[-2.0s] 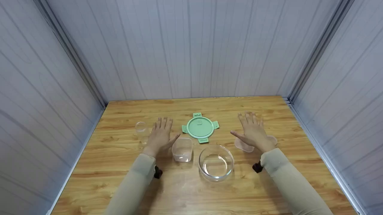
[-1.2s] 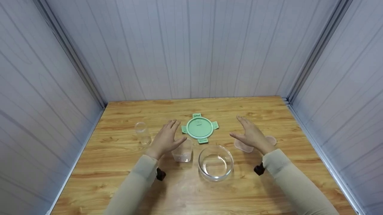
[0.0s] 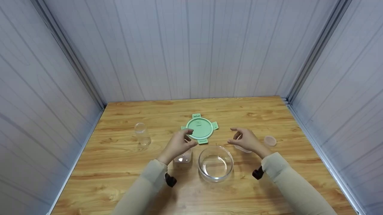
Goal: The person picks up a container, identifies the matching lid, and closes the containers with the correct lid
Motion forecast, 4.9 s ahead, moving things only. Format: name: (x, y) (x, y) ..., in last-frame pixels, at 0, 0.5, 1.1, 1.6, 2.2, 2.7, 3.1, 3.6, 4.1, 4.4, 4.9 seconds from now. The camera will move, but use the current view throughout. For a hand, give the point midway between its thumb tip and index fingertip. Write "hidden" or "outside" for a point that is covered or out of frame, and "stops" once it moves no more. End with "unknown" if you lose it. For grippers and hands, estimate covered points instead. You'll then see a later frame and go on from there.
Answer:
round clear glass bowl: (215, 164) (215, 164) (215, 164) (216, 164) (221, 162) stops
left hand: (194, 136) (199, 145) (200, 153) (198, 153) (203, 156) (205, 149) (208, 150) stops
right hand: (227, 134) (225, 140) (222, 147) (223, 151) (228, 149) (230, 149) (230, 149) (230, 149) (229, 140) (227, 133) (223, 126)

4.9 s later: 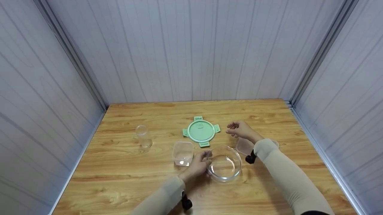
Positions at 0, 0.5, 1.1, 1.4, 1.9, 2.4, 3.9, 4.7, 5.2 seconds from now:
round green lid with four locking tabs: (201, 131) (201, 131) (201, 131) (201, 131) (201, 131) (201, 131) (210, 132) (215, 125) (217, 123)
right hand: (225, 129) (223, 128) (218, 126) (218, 124) (216, 127) (214, 128) (219, 128) (225, 122) (228, 122)

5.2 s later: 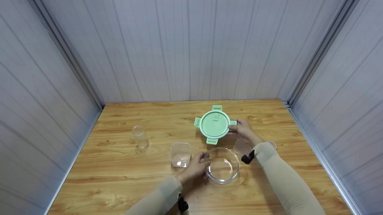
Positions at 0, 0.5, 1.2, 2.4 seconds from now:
left hand: (208, 157) (205, 156) (198, 136) (199, 127)

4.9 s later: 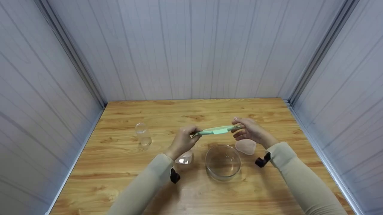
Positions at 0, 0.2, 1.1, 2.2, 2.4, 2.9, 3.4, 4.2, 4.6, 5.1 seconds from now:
round green lid with four locking tabs: (217, 130) (218, 131) (218, 132) (219, 134) (219, 134) (220, 136) (222, 143) (224, 154) (225, 157) (225, 160)
left hand: (200, 133) (200, 133) (201, 134) (202, 126) (202, 128) (204, 132) (206, 138) (206, 151) (206, 153) (205, 157)
right hand: (230, 120) (229, 123) (226, 128) (228, 127) (229, 128) (229, 129) (231, 136) (233, 147) (234, 153) (235, 155)

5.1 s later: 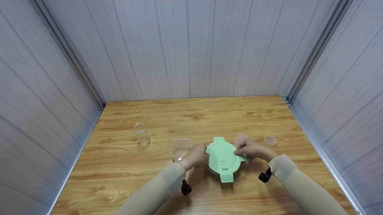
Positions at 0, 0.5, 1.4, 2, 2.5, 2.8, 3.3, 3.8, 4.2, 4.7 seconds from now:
left hand: (204, 156) (205, 156) (203, 145) (213, 145) stops
right hand: (234, 153) (234, 153) (231, 147) (232, 145) (233, 146) (237, 146) (236, 148) stops

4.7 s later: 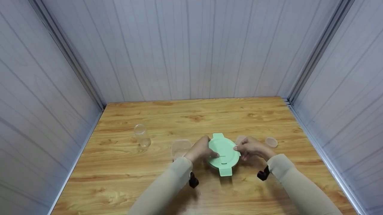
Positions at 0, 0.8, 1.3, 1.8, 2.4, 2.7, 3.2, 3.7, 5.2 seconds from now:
left hand: (213, 148) (214, 148) (213, 148) (213, 148) (212, 147) (210, 149) (205, 150) (203, 152) (206, 149)
right hand: (234, 150) (234, 150) (224, 141) (219, 144) (220, 144) (220, 145) (221, 145) (221, 145) (224, 144)

